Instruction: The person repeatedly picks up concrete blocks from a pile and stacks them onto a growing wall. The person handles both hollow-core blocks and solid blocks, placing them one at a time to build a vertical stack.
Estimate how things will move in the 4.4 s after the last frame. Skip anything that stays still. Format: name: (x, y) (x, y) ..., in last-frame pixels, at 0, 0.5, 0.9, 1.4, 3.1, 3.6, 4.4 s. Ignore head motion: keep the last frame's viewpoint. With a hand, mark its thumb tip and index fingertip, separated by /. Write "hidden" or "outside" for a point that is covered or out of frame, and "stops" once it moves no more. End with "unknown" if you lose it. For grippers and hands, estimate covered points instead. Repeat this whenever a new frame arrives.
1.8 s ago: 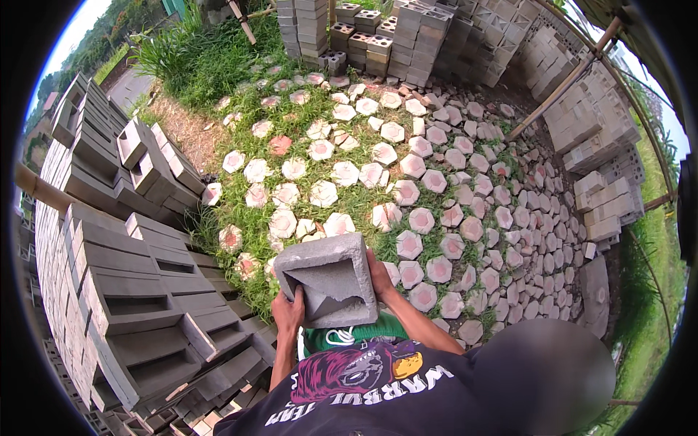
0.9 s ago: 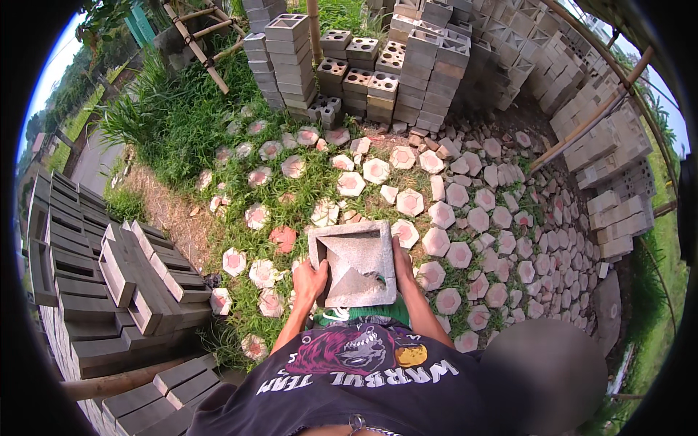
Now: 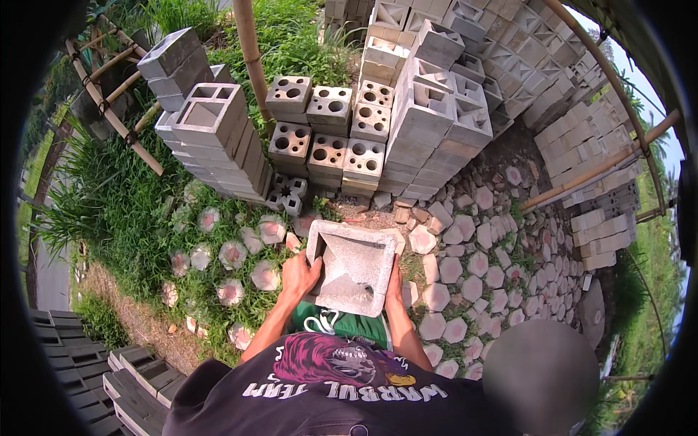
light gray concrete block with sloped recess: (349, 268) (324, 223) (304, 209) (287, 198) hidden hidden hidden
left hand: (319, 261)/(309, 258) (302, 216)/(292, 221) (288, 202)/(280, 204) (274, 187)/(268, 185) (424, 351)/(422, 341) (470, 408)/(462, 404) outside
right hand: (398, 256)/(381, 256) (352, 206)/(343, 215) (314, 205)/(319, 205) (297, 199)/(304, 199) (426, 365)/(418, 362) (442, 411)/(434, 409) outside

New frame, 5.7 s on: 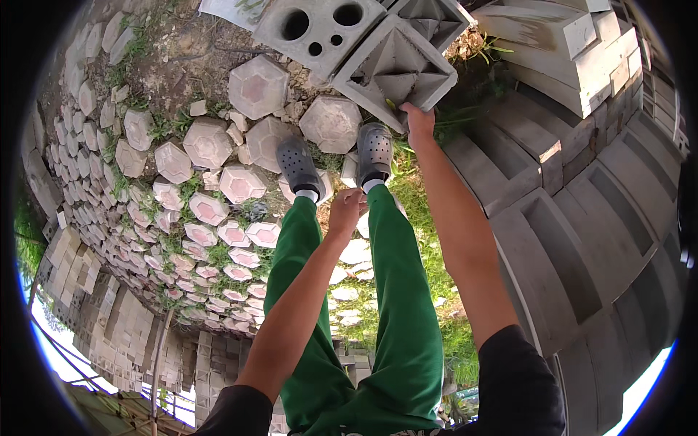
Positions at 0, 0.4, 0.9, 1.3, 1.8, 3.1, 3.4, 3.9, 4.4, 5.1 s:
dark gray concrete block with triangular pattern: (395, 72) (390, 80) (311, 370) (150, 428) (124, 374) (182, 389) (189, 388) (201, 393) (208, 374) (214, 369)
left hand: (354, 191)/(356, 190) (362, 223)/(365, 222) (261, 293)/(298, 286) (147, 401)/(138, 392) (154, 387)/(143, 377) (202, 400)/(197, 394) (209, 399)/(204, 394) (218, 402)/(215, 399) (221, 383)/(220, 378) (224, 373)/(223, 369)
right hand: (397, 107)/(412, 98) (410, 125)/(423, 113) (391, 358)/(391, 327) outside/(116, 416) (94, 350)/(105, 342) (167, 373)/(173, 371) (177, 375)/(181, 372) (192, 388)/(195, 385) (201, 373)/(203, 371) (205, 368)/(208, 366)

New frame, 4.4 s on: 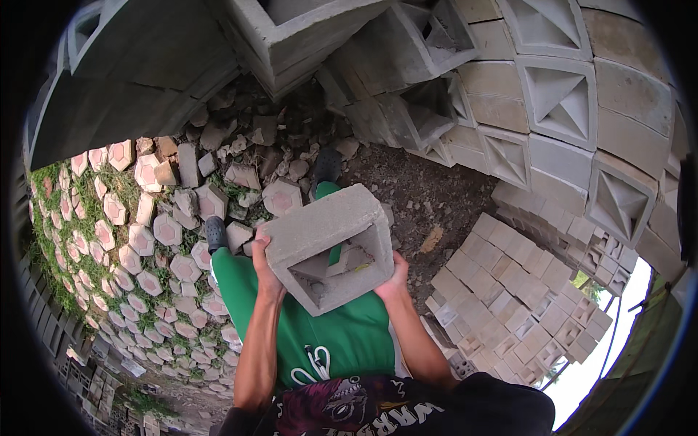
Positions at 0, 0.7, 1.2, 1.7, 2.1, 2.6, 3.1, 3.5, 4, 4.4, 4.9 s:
dark gray concrete block with triangular pattern: (329, 251) (424, 134) (428, 133) (442, 116) hidden hidden hidden hidden hidden hidden hidden
left hand: (264, 238)/(279, 225) (387, 104)/(392, 103) (376, 107)/(390, 105) (381, 106)/(384, 108) (281, 231)/(291, 232) (186, 369)/(194, 363) (189, 345)/(193, 339) (136, 341)/(137, 337) (105, 367)/(106, 362) (102, 359)/(102, 355) (99, 356)/(100, 353)
right hand: (390, 247)/(374, 240) (463, 149)/(453, 140) (466, 143)/(454, 131) (464, 137)/(450, 129) (310, 226)/(316, 223) (149, 303)/(155, 291) (82, 261)/(89, 252) (60, 309)/(63, 302) (64, 333)/(66, 327) (62, 340)/(63, 336) (70, 346)/(71, 342)

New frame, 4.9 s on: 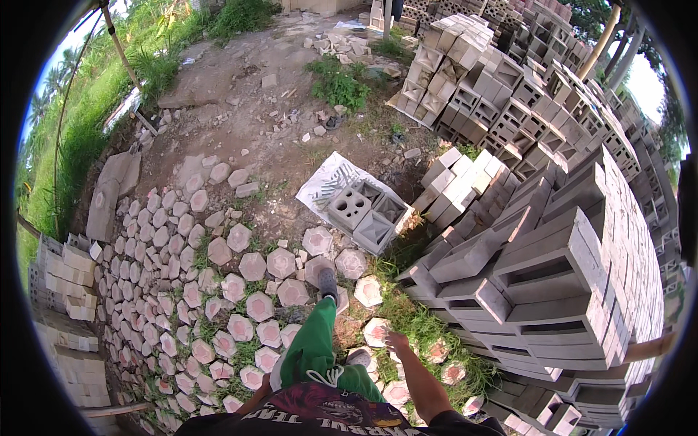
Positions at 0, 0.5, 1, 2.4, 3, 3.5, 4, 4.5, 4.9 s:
pale gray concrete block with triangular pattern: (374, 230) (374, 230) (374, 232) (284, 250) (172, 281) (132, 321) (121, 379) (128, 433) outside
left hand: (282, 366)/(282, 368) (301, 268)/(300, 272) (328, 276)/(336, 281) (250, 260)/(269, 257) (150, 312)/(163, 308) (130, 357)/(136, 348) (126, 410)/(129, 401) outside unknown
right hand: (388, 333)/(387, 333) (382, 287)/(381, 291) (378, 247)/(386, 250) (319, 237)/(313, 233) (174, 261)/(182, 273) (128, 301)/(136, 310) (113, 357)/(120, 364) (124, 423)/(134, 427) (123, 435)/outside

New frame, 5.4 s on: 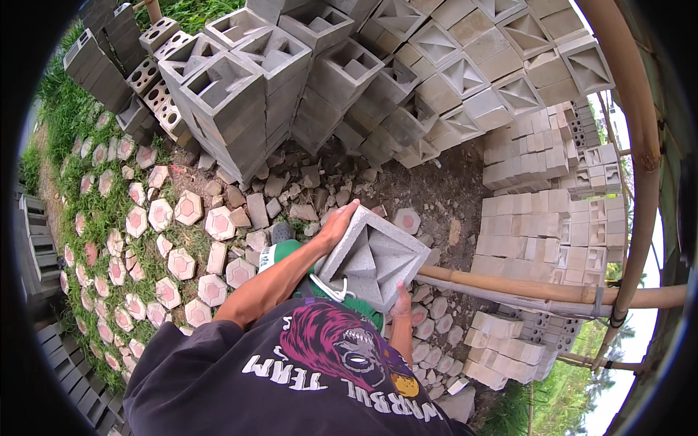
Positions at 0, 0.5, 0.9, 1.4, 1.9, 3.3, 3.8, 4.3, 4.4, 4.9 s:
pale gray concrete block with triangular pattern: (374, 259) (387, 156) (431, 101) (410, 61) (383, 48) hidden hidden hidden hidden hidden
left hand: (356, 201)/(360, 216) (350, 117)/(359, 133) (420, 86)/(409, 76) (395, 52)/(392, 42) (366, 37)/(367, 29) (321, 296)/(327, 296) (282, 336)/(289, 329) (246, 361)/(250, 358) (234, 364)/(239, 362) (204, 433)/(205, 430)
right hand: (400, 282)/(392, 271) (418, 181)/(413, 170) (451, 128)/(442, 127) (424, 79)/(420, 78) (393, 62)/(393, 60) (357, 142)/(357, 141) (233, 213)/(237, 205) (122, 340)/(122, 332) (118, 370)/(120, 362) (130, 368)/(129, 364)

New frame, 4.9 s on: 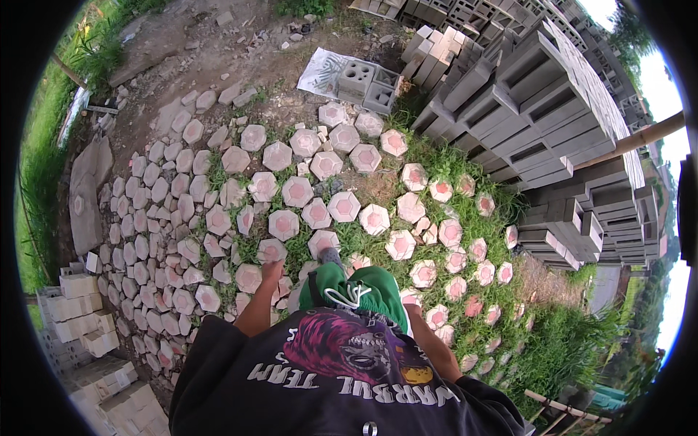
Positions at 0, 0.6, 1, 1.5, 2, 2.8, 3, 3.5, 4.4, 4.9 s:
concrete block with round holes: (356, 76) (356, 76) (356, 76) (359, 78) (362, 77) (440, 86) (456, 126) (451, 230) (444, 400) outside
left hand: (285, 258)/(284, 264) (300, 164)/(301, 170) (313, 106)/(312, 113) (347, 82)/(335, 79) (347, 80)/(343, 77) (426, 66)/(443, 68) (448, 101)/(465, 107) (464, 203)/(476, 220) (466, 374)/(469, 386) (452, 427)/(451, 435)
right hand: (399, 307)/(401, 308) (403, 138)/(403, 142) (384, 62)/(383, 67) (368, 83)/(380, 87) (374, 80)/(382, 80) (433, 100)/(451, 121) (444, 132)/(454, 160) (432, 231)/(425, 257) (428, 402)/(416, 415) outside

